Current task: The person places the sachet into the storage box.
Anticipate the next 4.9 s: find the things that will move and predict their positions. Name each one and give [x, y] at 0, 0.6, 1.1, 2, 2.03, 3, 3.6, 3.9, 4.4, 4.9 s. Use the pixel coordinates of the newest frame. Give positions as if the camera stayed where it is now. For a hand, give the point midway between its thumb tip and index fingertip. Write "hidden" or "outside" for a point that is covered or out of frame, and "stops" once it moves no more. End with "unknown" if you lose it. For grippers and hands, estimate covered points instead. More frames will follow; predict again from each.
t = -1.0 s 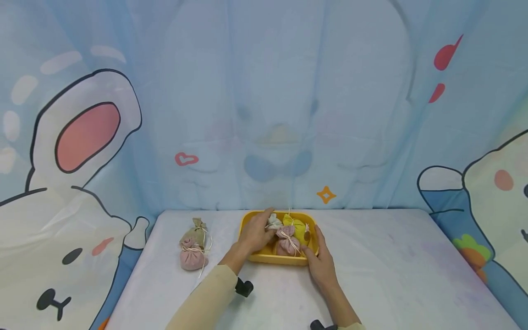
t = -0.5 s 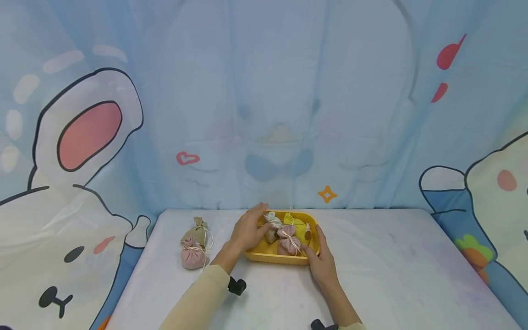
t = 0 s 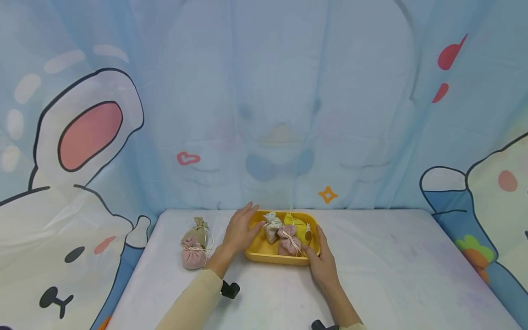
left hand: [276, 212] [269, 214] [262, 215] [247, 217] [247, 217] [227, 214] [220, 218] [220, 221] [220, 225] [218, 225]

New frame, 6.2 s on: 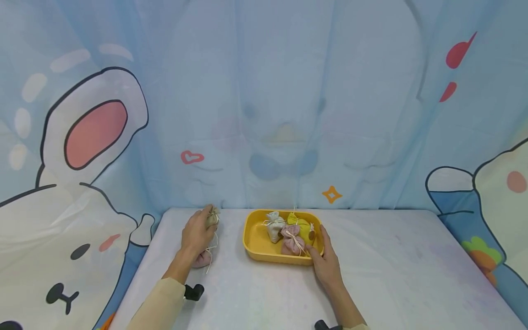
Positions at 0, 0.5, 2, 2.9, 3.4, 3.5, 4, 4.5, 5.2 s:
olive-beige drawstring sachet: [212, 220] [223, 216] [254, 217] [260, 223] [262, 227] [262, 228] [265, 231] [267, 234] [270, 237]
left hand: [230, 213] [241, 209] [274, 210] [280, 217] [282, 220] [283, 222] [285, 224] [285, 228] [289, 232]

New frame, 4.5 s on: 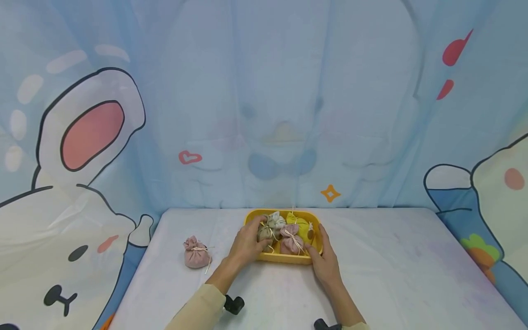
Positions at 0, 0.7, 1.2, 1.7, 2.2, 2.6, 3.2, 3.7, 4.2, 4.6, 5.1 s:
olive-beige drawstring sachet: [266, 234] [269, 236] [273, 238] stops
left hand: [284, 227] [288, 231] [291, 233] [294, 234] [291, 233] [287, 229] [275, 222] [267, 222] [257, 221] [247, 221] [242, 223]

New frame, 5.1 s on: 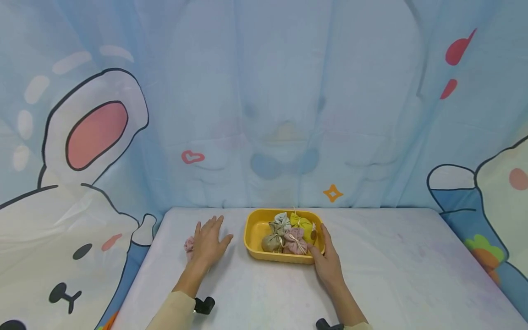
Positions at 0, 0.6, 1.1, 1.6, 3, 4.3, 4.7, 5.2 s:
pink drawstring sachet: [189, 248] [189, 248] [189, 248] [189, 248] [205, 252] [213, 238] [216, 236] [221, 231]
left hand: [244, 223] [233, 223] [227, 225] [223, 230] [221, 246] [231, 232] [232, 230] [237, 225]

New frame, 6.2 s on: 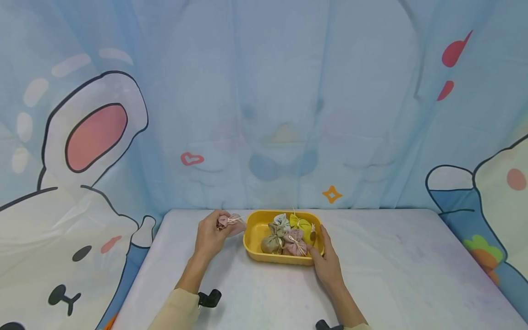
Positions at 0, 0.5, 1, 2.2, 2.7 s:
pink drawstring sachet: [232, 225] [242, 223] [251, 221] [258, 222] [258, 225]
left hand: [248, 219] [257, 218] [266, 217] [273, 216] [274, 220]

